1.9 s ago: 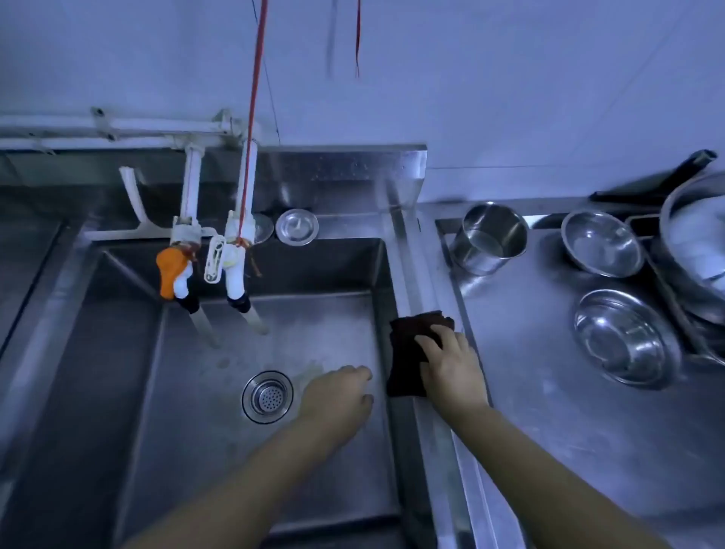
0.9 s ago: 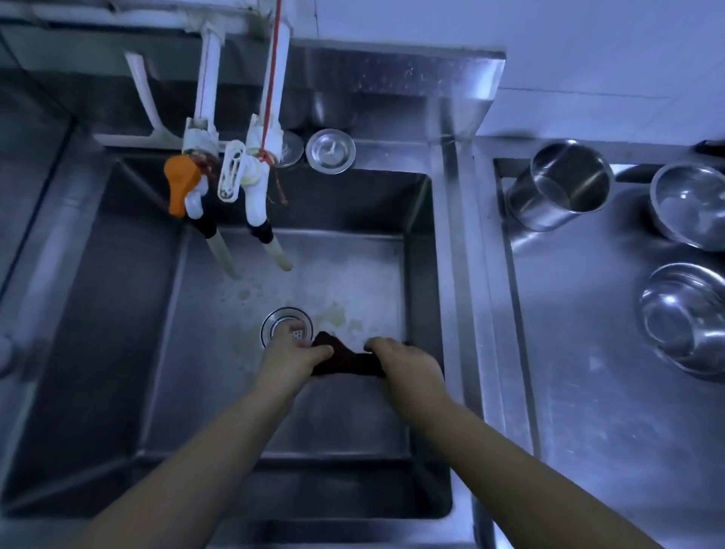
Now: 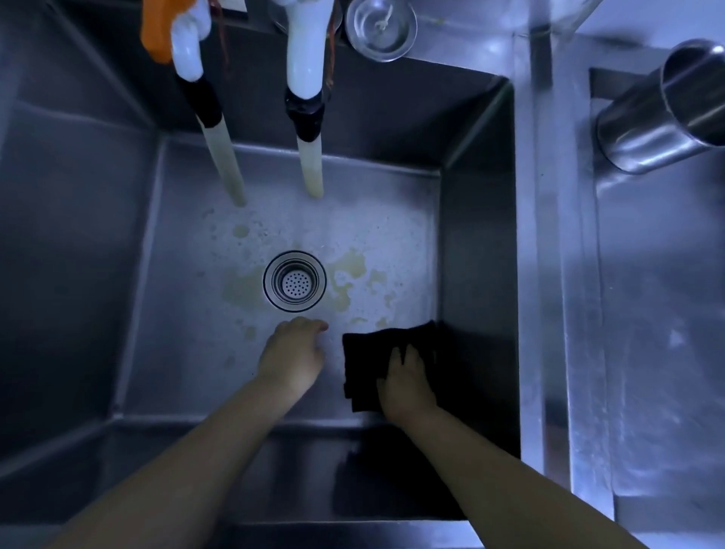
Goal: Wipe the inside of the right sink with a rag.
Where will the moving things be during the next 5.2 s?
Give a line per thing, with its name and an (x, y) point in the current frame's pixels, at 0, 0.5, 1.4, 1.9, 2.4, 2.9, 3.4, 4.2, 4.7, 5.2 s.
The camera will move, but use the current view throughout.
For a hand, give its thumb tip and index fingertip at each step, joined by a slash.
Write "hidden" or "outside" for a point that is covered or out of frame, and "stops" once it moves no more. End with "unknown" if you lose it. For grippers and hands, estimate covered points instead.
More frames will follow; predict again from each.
dark brown rag: (387, 364) (403, 253) (380, 337) (392, 266) (372, 211) (344, 318) (328, 217) (314, 206) (360, 194) (192, 170)
left hand: (316, 343)/(324, 318) (292, 364)/(309, 314) (286, 376)/(305, 322) (252, 338)/(238, 278) (250, 338)/(240, 280) (248, 335)/(238, 279) (242, 323)/(235, 277) (244, 330)/(233, 277) (244, 323)/(230, 274) (242, 313)/(228, 269)
right hand: (383, 371)/(398, 342) (388, 256)/(412, 231) (354, 353)/(375, 317) (362, 270)/(389, 237) (339, 218)/(363, 188) (313, 333)/(333, 295) (293, 226)/(318, 194) (295, 226)/(301, 189) (330, 182)/(370, 164) (157, 184)/(169, 142)

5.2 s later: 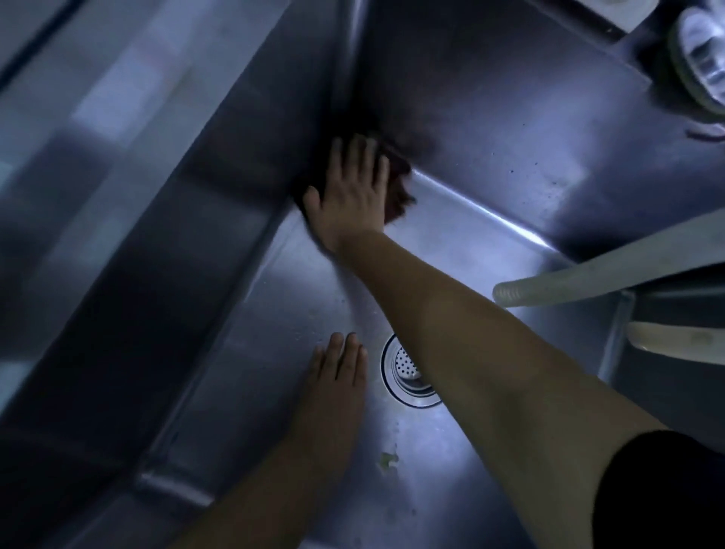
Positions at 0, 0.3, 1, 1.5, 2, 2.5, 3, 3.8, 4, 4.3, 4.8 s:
dark brown rag: (358, 187) (388, 183) (546, 209) (504, 162) (635, 263) (558, 252) (462, 263) (348, 444) (368, 290) (303, 280) (270, 466)
left hand: (354, 393)/(360, 330) (356, 392)/(363, 330) (352, 401)/(363, 333) (352, 402)/(364, 334) (355, 404)/(369, 339) (349, 408)/(360, 336) (325, 424)/(339, 353) outside/(163, 547) outside outside/(156, 531) outside/(203, 526)
right hand: (313, 189)/(348, 145) (369, 197)/(364, 154) (512, 242)/(514, 214) (478, 196)/(478, 175) (558, 269)/(573, 262) (539, 260)/(560, 256) (435, 268)/(439, 243) (341, 462)/(323, 407) (334, 303)/(349, 254) (268, 303)/(279, 249) (332, 518)/(318, 445)

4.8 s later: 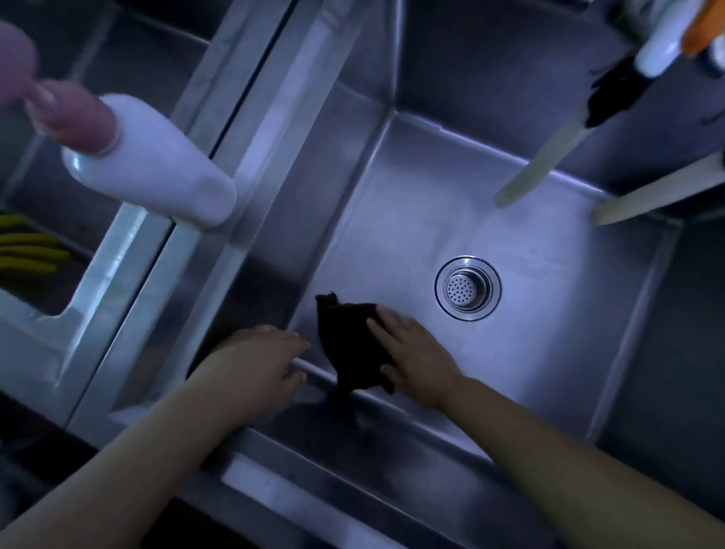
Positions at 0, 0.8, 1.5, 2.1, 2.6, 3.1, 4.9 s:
dark brown rag: (357, 344) (372, 289) (379, 353) (503, 317) (493, 359) (515, 419) hidden
left hand: (314, 372)/(322, 347) (368, 316)/(394, 280) (361, 385)/(410, 369) (508, 346)/(540, 307) (480, 397)/(526, 383) (503, 452)/(541, 454) unknown
right hand: (399, 378)/(388, 335) (506, 368)/(507, 344) (591, 372)/(590, 348) (680, 384)/(669, 368) outside outside outside

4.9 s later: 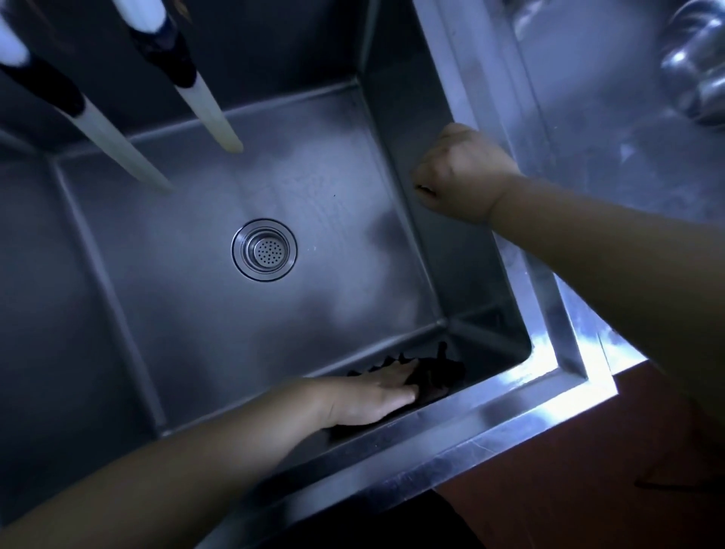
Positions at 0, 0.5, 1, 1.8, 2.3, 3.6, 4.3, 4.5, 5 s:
dark brown rag: hidden hidden (251, 412) (302, 239) (273, 227) (329, 237) (201, 274) (248, 319) (209, 328)

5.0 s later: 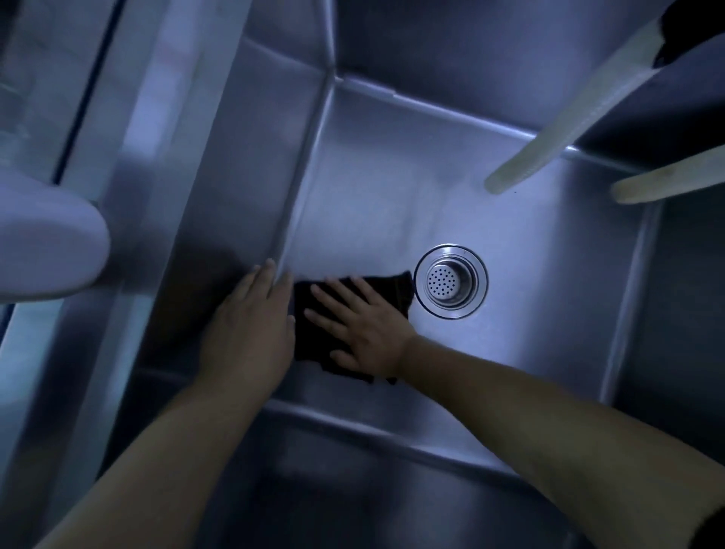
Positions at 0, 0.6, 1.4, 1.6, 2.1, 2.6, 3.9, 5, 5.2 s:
dark brown rag: (351, 325) (396, 142) (564, 313) (524, 370) (501, 247) (515, 242) (561, 372) (319, 337) (347, 384)
left hand: (291, 308)/(286, 259) (322, 331)/(322, 282) (356, 334)/(360, 285) (359, 370)/(369, 320) (377, 344)/(385, 298) (400, 329)/(405, 288) (331, 378)/(338, 319) (245, 477)/(252, 443) (244, 474)/(248, 445)
right hand: (338, 352)/(314, 308) (367, 153)/(372, 109) (534, 310)/(552, 272) (490, 369)/(505, 327) (459, 249)/(476, 211) (487, 250)/(486, 213) (521, 371)/(552, 341) (293, 364)/(280, 323) (329, 419)/(307, 385)

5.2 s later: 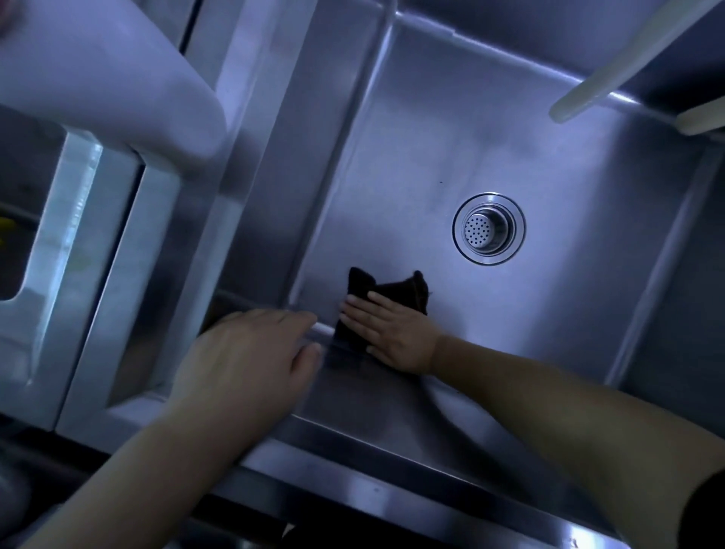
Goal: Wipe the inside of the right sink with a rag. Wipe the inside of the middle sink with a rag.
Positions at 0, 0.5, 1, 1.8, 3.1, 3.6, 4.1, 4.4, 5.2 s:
dark brown rag: (383, 314) (557, 299) (491, 322) (501, 351) hidden outside outside outside outside
left hand: (312, 349)/(309, 336) (316, 343)/(308, 346) (307, 343)/(292, 360) (304, 339)/(289, 352) unknown
right hand: (365, 342)/(346, 312) (518, 308)/(534, 270) (466, 336)/(478, 286) (523, 418)/(473, 362) unknown

